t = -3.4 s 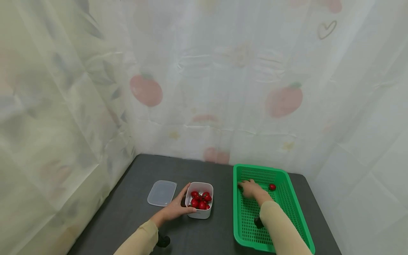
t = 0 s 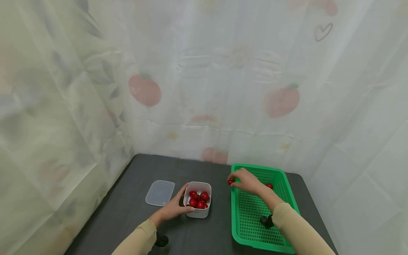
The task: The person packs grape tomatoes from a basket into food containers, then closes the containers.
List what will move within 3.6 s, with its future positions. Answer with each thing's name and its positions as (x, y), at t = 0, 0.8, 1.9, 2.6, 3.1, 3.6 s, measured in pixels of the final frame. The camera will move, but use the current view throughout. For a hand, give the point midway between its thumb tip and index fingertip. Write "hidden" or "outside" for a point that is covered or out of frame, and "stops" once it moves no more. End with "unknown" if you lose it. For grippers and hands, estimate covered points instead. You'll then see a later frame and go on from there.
red grape tomato: (231, 182) (217, 184) (205, 180) (198, 187) (200, 191) hidden
right hand: (225, 185) (211, 188) (199, 183) (192, 189) (195, 193) (196, 191)

